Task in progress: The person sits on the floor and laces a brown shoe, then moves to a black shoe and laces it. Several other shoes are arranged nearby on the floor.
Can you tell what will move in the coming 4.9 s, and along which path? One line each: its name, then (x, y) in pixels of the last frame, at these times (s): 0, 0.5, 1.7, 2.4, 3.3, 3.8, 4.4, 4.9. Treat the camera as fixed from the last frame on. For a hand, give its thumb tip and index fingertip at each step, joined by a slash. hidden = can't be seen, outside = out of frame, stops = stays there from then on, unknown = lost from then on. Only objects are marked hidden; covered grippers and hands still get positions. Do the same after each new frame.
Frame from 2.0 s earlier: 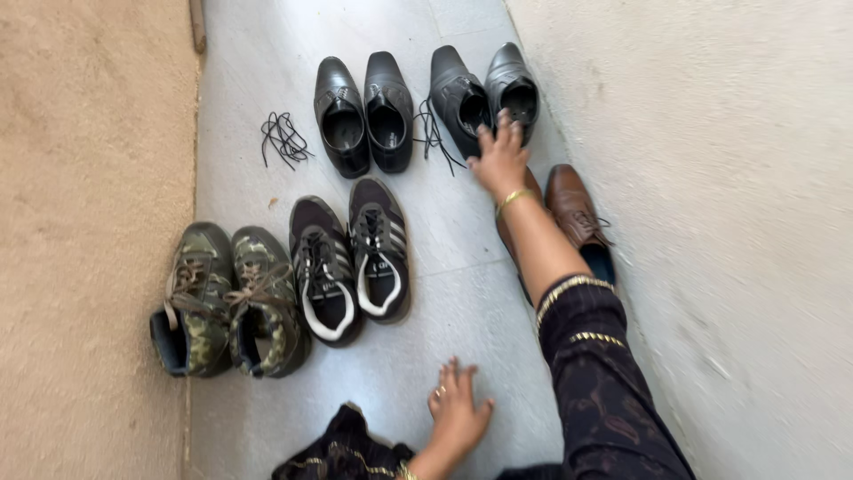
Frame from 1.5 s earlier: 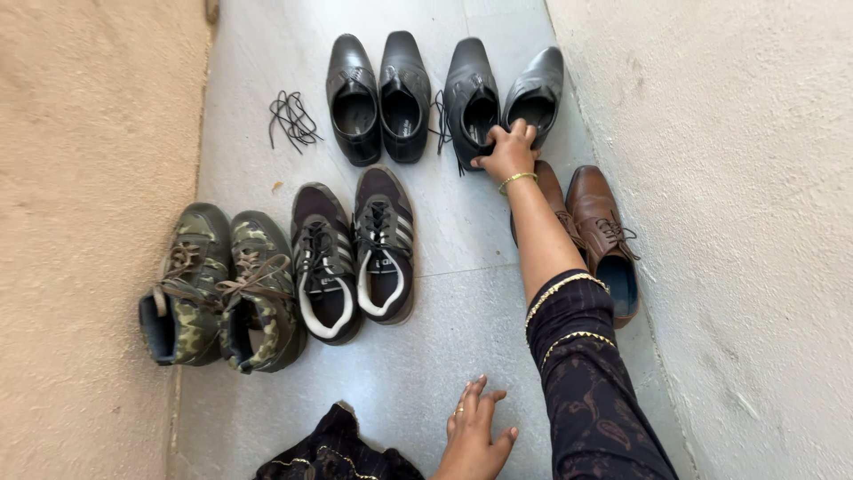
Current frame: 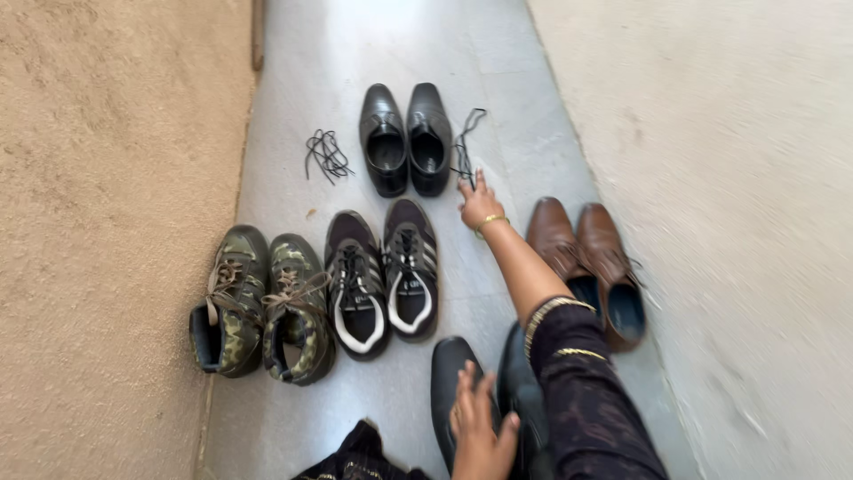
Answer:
black leather dress shoe with white insole logo: (456, 400) (484, 402) (484, 402) (484, 402) (484, 402) (484, 402) (447, 394) (445, 403)
black leather dress shoe: (520, 393) (520, 393) (520, 393) (520, 393) (520, 393) (553, 384) (551, 340) (543, 293)
black shoelace: (465, 144) (482, 180) (639, 435) stops
black shoelace: (461, 155) (460, 204) (617, 398) stops
left hand: (511, 419)/(487, 374) (495, 402)/(487, 364) outside outside outside outside (404, 453)/(403, 441) (449, 441)/(425, 419)
right hand: (459, 207)/(459, 182) (479, 219)/(476, 219) (667, 419)/(679, 407) outside outside (543, 462)/(567, 435) (556, 412)/(557, 398) (565, 355)/(572, 327)

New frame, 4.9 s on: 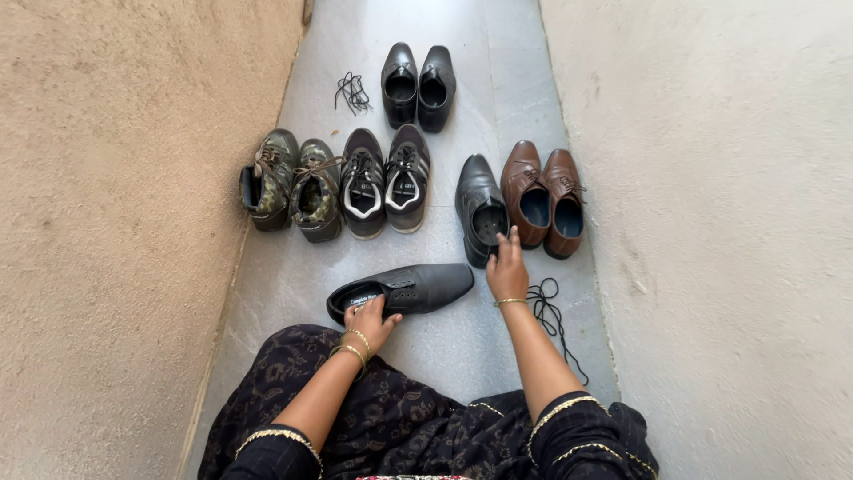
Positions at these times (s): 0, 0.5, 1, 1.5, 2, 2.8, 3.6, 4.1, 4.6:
black leather dress shoe with white insole logo: (400, 291) (427, 321) (440, 311) (440, 311) (440, 311) (440, 311) (440, 311) (448, 299) (449, 293)
black shoelace: (554, 324) (554, 324) (545, 316) (545, 296) (582, 314) (519, 328) (504, 343) (468, 335) (468, 329)
left hand: (397, 314)/(383, 300) (388, 308)/(403, 306) (451, 306)/(455, 284) (434, 422)/(444, 382) (584, 340)/(571, 277) (280, 336)/(283, 332) (411, 360)/(410, 353) (441, 327)/(444, 314) (443, 318)/(448, 313)
right hand: (493, 256)/(499, 233) (556, 220)/(556, 212) (547, 314)/(551, 312) (538, 301)/(552, 300) (578, 298)/(578, 288) (805, 345)/(813, 349) (518, 324)/(505, 304) (460, 320)/(463, 316) (462, 319)/(465, 316)

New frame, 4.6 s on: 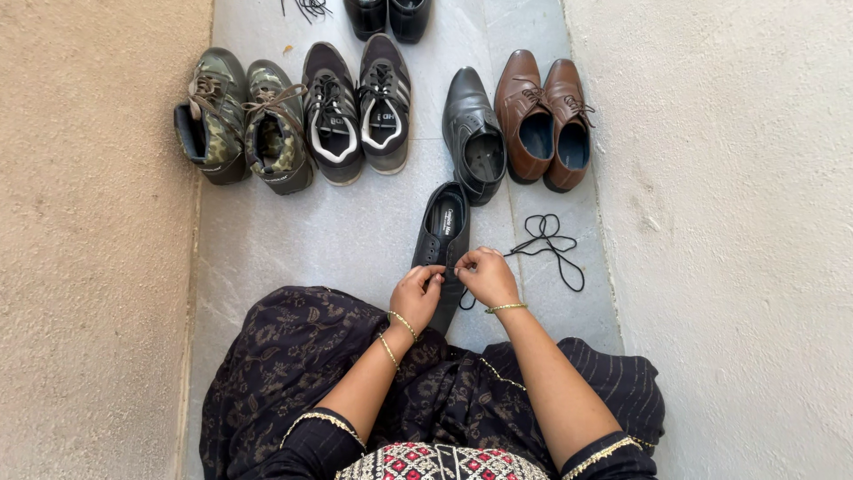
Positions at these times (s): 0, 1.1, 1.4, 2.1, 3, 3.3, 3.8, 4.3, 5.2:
black leather dress shoe with white insole logo: (443, 247) (438, 258) (435, 261) (442, 270) (442, 270) (442, 270) (449, 258) (459, 257) (455, 267)
black shoelace: (467, 285) (411, 253) (380, 259) (408, 293) (461, 337) (462, 312) (447, 270) (441, 275) (380, 260)
left hand: (438, 275)/(442, 269) (362, 236)/(370, 238) (227, 260)/(239, 255) (175, 319)/(184, 311) (451, 318)/(450, 308) (426, 281)/(422, 268) (428, 271)/(425, 258) (433, 277)/(433, 265) (237, 259)/(243, 255)
right hand: (458, 272)/(460, 268) (455, 264)/(463, 258) (453, 271)/(458, 265) (513, 262)/(507, 257) (453, 325)/(442, 299) (456, 268)/(448, 262) (449, 270)/(448, 264) (441, 277)/(441, 273) (477, 288)/(483, 269)

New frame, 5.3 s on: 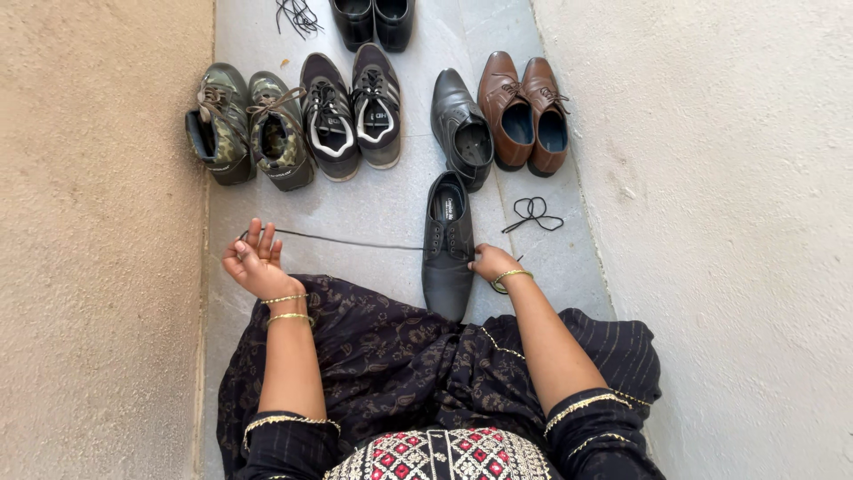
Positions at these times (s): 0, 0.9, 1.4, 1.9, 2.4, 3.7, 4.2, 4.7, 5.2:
black leather dress shoe with white insole logo: (448, 245) (454, 313) (454, 313) (454, 313) (443, 240) (452, 239) (452, 242) (452, 248) (456, 250)
black shoelace: (373, 244) (474, 309) (494, 342) (475, 294) (444, 255) (441, 246) (440, 246) (400, 235) (398, 243)
left hand: (236, 241)/(242, 241) (459, 337)/(453, 328) (490, 361)/(488, 346) (386, 273)/(387, 285) (442, 257)/(427, 234) (437, 248)/(433, 242) (437, 245)/(433, 244) (299, 210)/(300, 210) (312, 221)/(305, 220)
right hand: (470, 266)/(477, 254) (503, 309)/(496, 282) (488, 348)/(491, 333) (514, 255)/(510, 244) (450, 249)/(454, 245) (446, 249)/(446, 244) (446, 247)/(445, 243) (453, 250)/(448, 244) (464, 236)/(456, 232)

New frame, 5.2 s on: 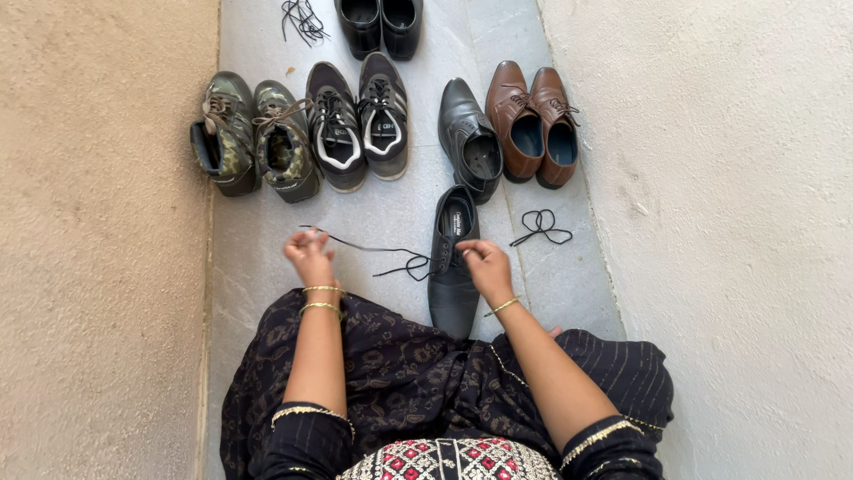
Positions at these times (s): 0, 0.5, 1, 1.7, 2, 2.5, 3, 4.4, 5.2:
black leather dress shoe with white insole logo: (454, 261) (454, 261) (454, 261) (455, 267) (453, 272) stops
black shoelace: (400, 256) (410, 265) (411, 264) (412, 280) (391, 284) (422, 279) (453, 270) (480, 265) (496, 273)
left hand: (313, 233)/(306, 232) (432, 274)/(433, 287) (433, 269)/(434, 274) (379, 273)/(382, 267) (316, 266)/(316, 254) (373, 242)/(363, 217) (450, 281)/(451, 275) (451, 298)/(443, 266) (444, 292)/(424, 281)
right hand: (466, 250)/(459, 246) (570, 426)/(557, 422) (579, 454)/(569, 444) (462, 264)/(460, 236) (455, 268)/(454, 259) (459, 264)/(460, 248) (454, 262)/(458, 256) (569, 224)/(562, 231) (625, 216)/(624, 218)

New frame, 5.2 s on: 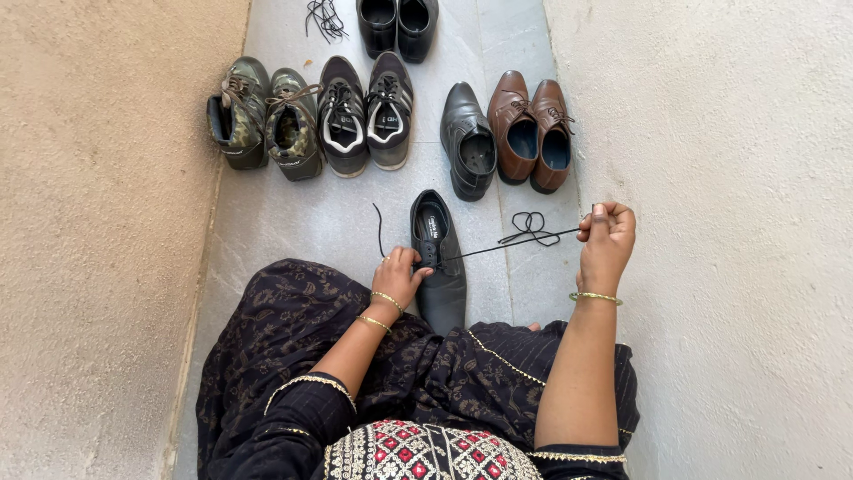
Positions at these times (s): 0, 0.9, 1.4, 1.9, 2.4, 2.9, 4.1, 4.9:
black shoelace: (480, 251) (450, 254) (434, 255) (427, 254) (436, 268) (435, 268) (437, 258) (442, 258)
left hand: (432, 271)/(415, 259) (420, 268)/(413, 257) (418, 254)/(421, 239) (416, 246)/(419, 246) (390, 262)/(377, 267) (391, 229)/(380, 218) (429, 259)/(426, 257) (435, 259)/(429, 255)
right hand: (599, 205)/(598, 207) (462, 243)/(456, 233) (443, 256)/(444, 252) (434, 258)/(434, 254) (474, 231)/(474, 228) (476, 239)/(473, 235) (444, 257)/(449, 240) (448, 260)/(450, 243)

